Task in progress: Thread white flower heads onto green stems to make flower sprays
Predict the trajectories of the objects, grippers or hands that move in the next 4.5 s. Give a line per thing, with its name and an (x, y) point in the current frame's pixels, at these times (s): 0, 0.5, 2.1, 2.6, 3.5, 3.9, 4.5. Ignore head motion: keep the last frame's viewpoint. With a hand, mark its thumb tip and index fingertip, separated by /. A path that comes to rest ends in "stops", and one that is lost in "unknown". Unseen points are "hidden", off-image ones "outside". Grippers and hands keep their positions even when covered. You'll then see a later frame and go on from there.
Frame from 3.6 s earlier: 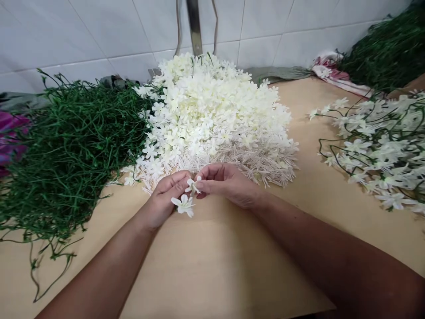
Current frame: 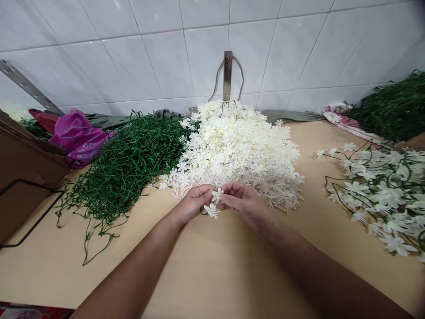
green stem with white blossoms: (213, 205) (217, 208) (295, 181) hidden hidden hidden hidden
thin green stem: hidden hidden hidden hidden (153, 212) (169, 229) (169, 229)
white flower head: hidden hidden hidden hidden hidden (221, 201) (240, 183)
left hand: (217, 192)/(214, 201) (220, 192)/(215, 204) (204, 185)/(210, 193) (164, 185)/(169, 183) (152, 191)/(158, 185) (169, 200)/(170, 194) (190, 182)/(189, 182)
right hand: (220, 200)/(221, 193) (219, 197)/(223, 199) (315, 191)/(314, 195) unknown

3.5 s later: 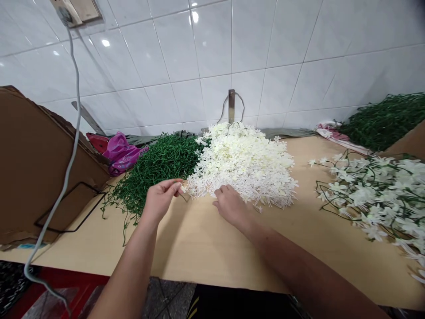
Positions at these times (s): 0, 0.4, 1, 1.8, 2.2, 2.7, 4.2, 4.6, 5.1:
thin green stem: (183, 196) (192, 210) stops
white flower head: hidden (229, 196) (242, 181) (231, 195) (231, 197) (231, 197) (230, 197) (231, 199) (232, 193)
left hand: (182, 183)/(184, 182) (189, 195)/(189, 192) (205, 181)/(204, 182) (231, 194)/(232, 195) (231, 195)/(232, 194) (232, 197)/(232, 194) (231, 195)/(231, 192) (233, 194)/(232, 192) (233, 194)/(228, 197)
right hand: (216, 202)/(216, 198) (231, 191)/(228, 193) (243, 183)/(239, 182) (235, 194)/(236, 194) (236, 196)/(235, 197) (235, 197)/(234, 199) (234, 198)/(233, 199) (233, 199)/(233, 200) (235, 193)/(237, 194)

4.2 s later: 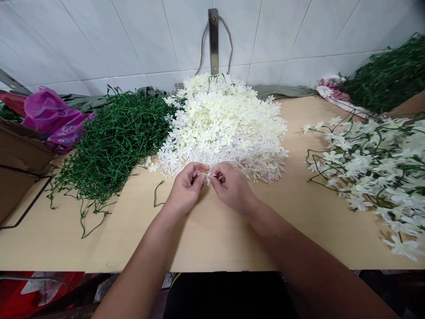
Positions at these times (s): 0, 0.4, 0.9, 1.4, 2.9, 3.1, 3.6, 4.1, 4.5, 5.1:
thin green stem: (155, 194) (155, 194) (155, 194) (155, 194) (165, 206) (167, 209) (187, 214) (187, 215) stops
white flower head: (207, 177) (208, 179) (209, 172) (209, 173) (208, 175) (208, 179) (206, 181) (204, 181) (203, 185) (203, 189)
left hand: (208, 175)/(209, 171) (210, 174)/(208, 171) (210, 174)/(205, 177) (207, 175)/(203, 180) (160, 184)/(159, 185) (172, 182)/(170, 185) (201, 184)/(198, 184) (203, 185)/(199, 187) (205, 185)/(200, 189) (204, 189)/(200, 192)
right hand: (212, 178)/(211, 179) (211, 178)/(211, 179) (213, 172)/(216, 172) (215, 174)/(215, 174) (208, 177)/(210, 173) (206, 180)/(209, 179) (205, 181)/(210, 182) (204, 182)/(209, 184) (204, 185)/(209, 186) (206, 188)/(209, 192)

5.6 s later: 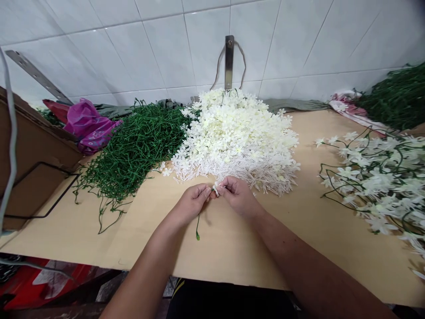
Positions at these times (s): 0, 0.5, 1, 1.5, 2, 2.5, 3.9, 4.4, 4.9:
thin green stem: (199, 217) (196, 216) (195, 217) (201, 218) (201, 217) (199, 224) (243, 215) stops
white flower head: (216, 189) (214, 188) (215, 190) (215, 192) (212, 194) (213, 195) (230, 191) stops
white flower head: hidden hidden hidden hidden hidden hidden (244, 162) (224, 175) (223, 179)
left hand: (213, 188)/(214, 198) (212, 187)/(208, 200) (215, 190)/(209, 202) (215, 189)/(210, 201) (217, 192)/(209, 203) (217, 192)/(211, 203) (197, 161)/(195, 160) (221, 176)/(219, 175) (226, 179)/(226, 180)
right hand: (216, 188)/(219, 192) (214, 190)/(217, 194) (216, 191)/(220, 194) (214, 193)/(218, 196) (214, 196)/(219, 201) (214, 196)/(218, 200) (239, 163)/(240, 164) (232, 175)/(231, 175) (230, 178)/(228, 180)

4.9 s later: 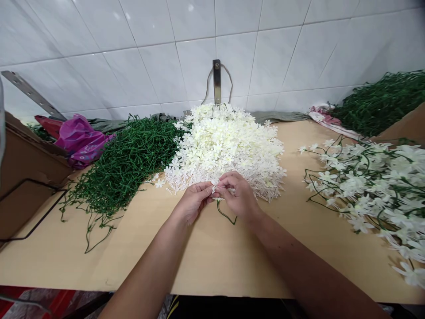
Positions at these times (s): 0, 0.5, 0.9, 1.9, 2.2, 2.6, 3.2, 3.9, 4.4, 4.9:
thin green stem: (229, 220) (229, 220) (229, 220) (229, 220) (229, 220) (229, 220) (229, 220) (261, 227) (259, 216) (219, 194)
white flower head: (214, 188) (215, 184) (218, 184) (217, 181) (218, 186) (209, 185) (217, 190) (250, 171) (255, 168) (229, 186)
left hand: (217, 188)/(217, 189) (216, 186)/(217, 186) (218, 185)/(219, 187) (217, 188)/(217, 173) (216, 187)/(216, 187) (211, 184)/(208, 186) (218, 192)/(216, 192) (258, 228)/(247, 218) (251, 215)/(251, 218) (225, 192)/(223, 199)
right hand: (220, 187)/(219, 188) (224, 184)/(220, 186) (225, 184)/(223, 186) (222, 183)/(223, 186) (218, 187)/(221, 187) (231, 179)/(232, 172) (216, 194)/(219, 191) (246, 171)/(252, 173) (252, 169)/(257, 172) (230, 187)/(233, 189)

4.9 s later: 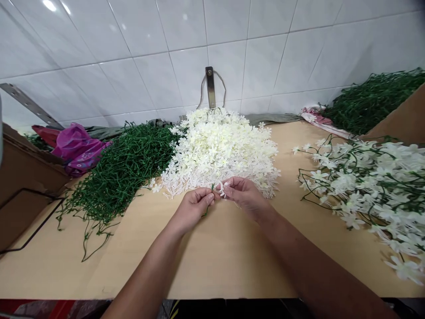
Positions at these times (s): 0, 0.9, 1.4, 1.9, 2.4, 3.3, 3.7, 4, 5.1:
thin green stem: (211, 197) (207, 198) (203, 201) hidden hidden (205, 194) (205, 196) stops
white flower head: (222, 189) (216, 196) (214, 195) (214, 201) (212, 197) (214, 190) (214, 193) (212, 199) (214, 193)
left hand: (218, 194)/(218, 201) (211, 198)/(206, 212) (209, 193)/(203, 210) (211, 198)/(206, 213) (211, 195)/(206, 209) (210, 195)/(211, 207) (213, 195)/(207, 208) (214, 198)/(209, 212) (209, 192)/(204, 207)
right hand: (223, 189)/(226, 191) (217, 193)/(222, 197) (213, 196)/(220, 196) (211, 204)/(219, 203) (209, 201)/(216, 199) (214, 195)/(217, 195) (214, 197)/(219, 202) (210, 203)/(217, 208) (214, 199)/(216, 197)

